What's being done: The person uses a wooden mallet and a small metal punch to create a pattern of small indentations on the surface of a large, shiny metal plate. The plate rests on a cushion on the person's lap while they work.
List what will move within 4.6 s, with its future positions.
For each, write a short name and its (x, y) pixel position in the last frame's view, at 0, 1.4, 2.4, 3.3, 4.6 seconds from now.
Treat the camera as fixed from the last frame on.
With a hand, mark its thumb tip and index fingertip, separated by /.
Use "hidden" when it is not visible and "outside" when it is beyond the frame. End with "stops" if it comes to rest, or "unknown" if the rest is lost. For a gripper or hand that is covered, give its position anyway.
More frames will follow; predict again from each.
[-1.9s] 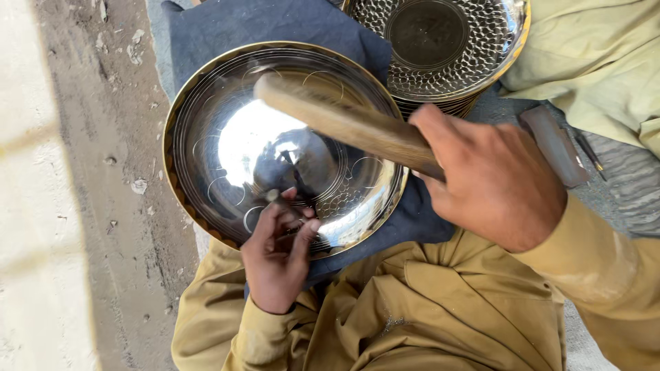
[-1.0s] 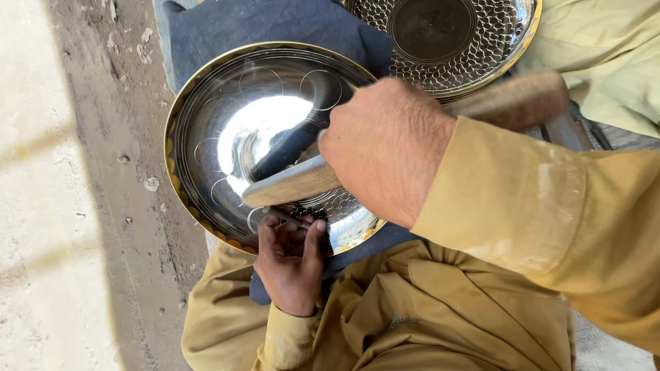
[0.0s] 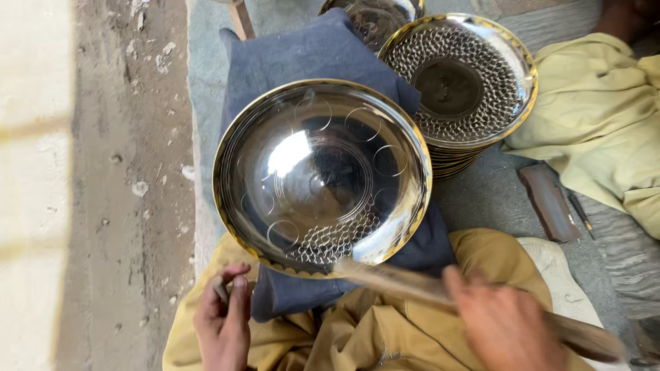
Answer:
wooden mallet stick: (469, 301) (467, 294) (448, 140) (451, 198) (414, 177)
small metal punch: (222, 293) (227, 261) (254, 262) (321, 242) (311, 225)
large shiny gold-rimmed metal plate: (323, 179) (330, 182) (337, 179) (333, 206) (323, 171)
left hand: (241, 282)/(243, 272) (261, 249)/(248, 243) (277, 248)/(270, 260) (329, 270)/(320, 238) (334, 232)/(318, 232)
right hand: (482, 300)/(465, 276) (531, 280)/(530, 256) (451, 187)/(454, 162) (426, 232)/(437, 226) (399, 180)/(385, 162)

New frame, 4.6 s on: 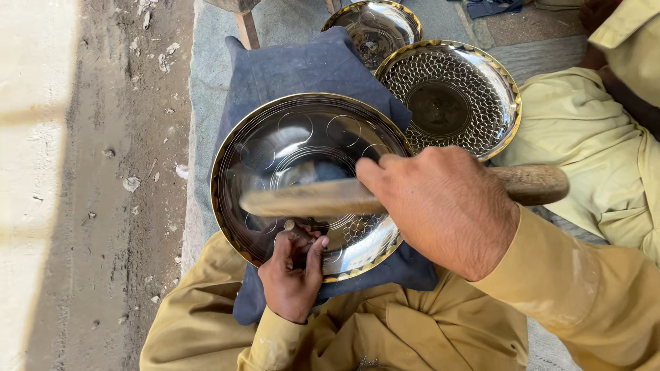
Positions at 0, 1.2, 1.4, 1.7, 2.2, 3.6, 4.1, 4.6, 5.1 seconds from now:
wooden mallet stick: (404, 194) (452, 269) (450, 267) (421, 237) (409, 210) (422, 253) (438, 249) (406, 216) (397, 188)
small metal punch: (300, 232) (374, 239) (370, 236) (354, 219) (311, 229) (353, 227) (354, 235) (324, 224) (302, 232)
left hand: (322, 240)/(306, 238) (345, 244)/(379, 231) (347, 243)/(375, 228) (338, 236)/(353, 211) (322, 230)/(313, 221) (348, 239)/(358, 217) (338, 248)/(358, 224) (327, 240)/(324, 216) (323, 238)/(304, 236)
right hand: (390, 195)/(378, 177) (427, 289)/(454, 276) (424, 287)/(444, 284) (435, 271)/(437, 239) (409, 214)/(394, 189) (446, 289)/(449, 256) (438, 274)/(452, 253) (427, 237)/(409, 198) (372, 189)/(374, 180)

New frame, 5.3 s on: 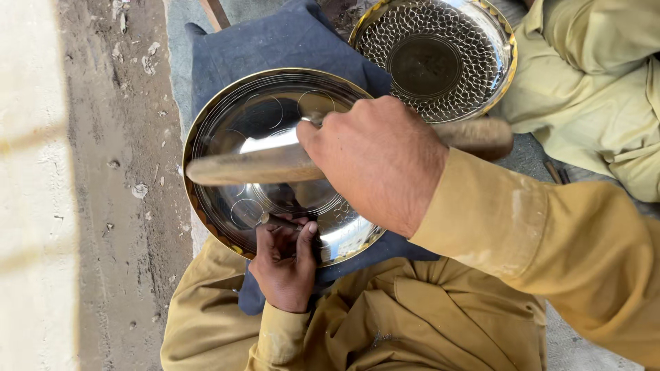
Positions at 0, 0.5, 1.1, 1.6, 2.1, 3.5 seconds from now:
wooden mallet stick: (351, 155) (402, 165) (425, 224) (424, 242) (417, 257) (364, 158)
small metal punch: (283, 223) (295, 222) (339, 215) (349, 217) (360, 232) (296, 213)
left hand: (310, 225)/(291, 228) (315, 227)/(296, 222) (339, 233)/(347, 206) (335, 239)/(361, 216) (331, 240)/(364, 225) (316, 223)/(299, 210)
right hand: (335, 159)/(321, 128) (372, 168)/(369, 159) (445, 255)/(446, 223) (413, 269)/(433, 260) (416, 279)/(426, 255) (403, 167)/(374, 139)

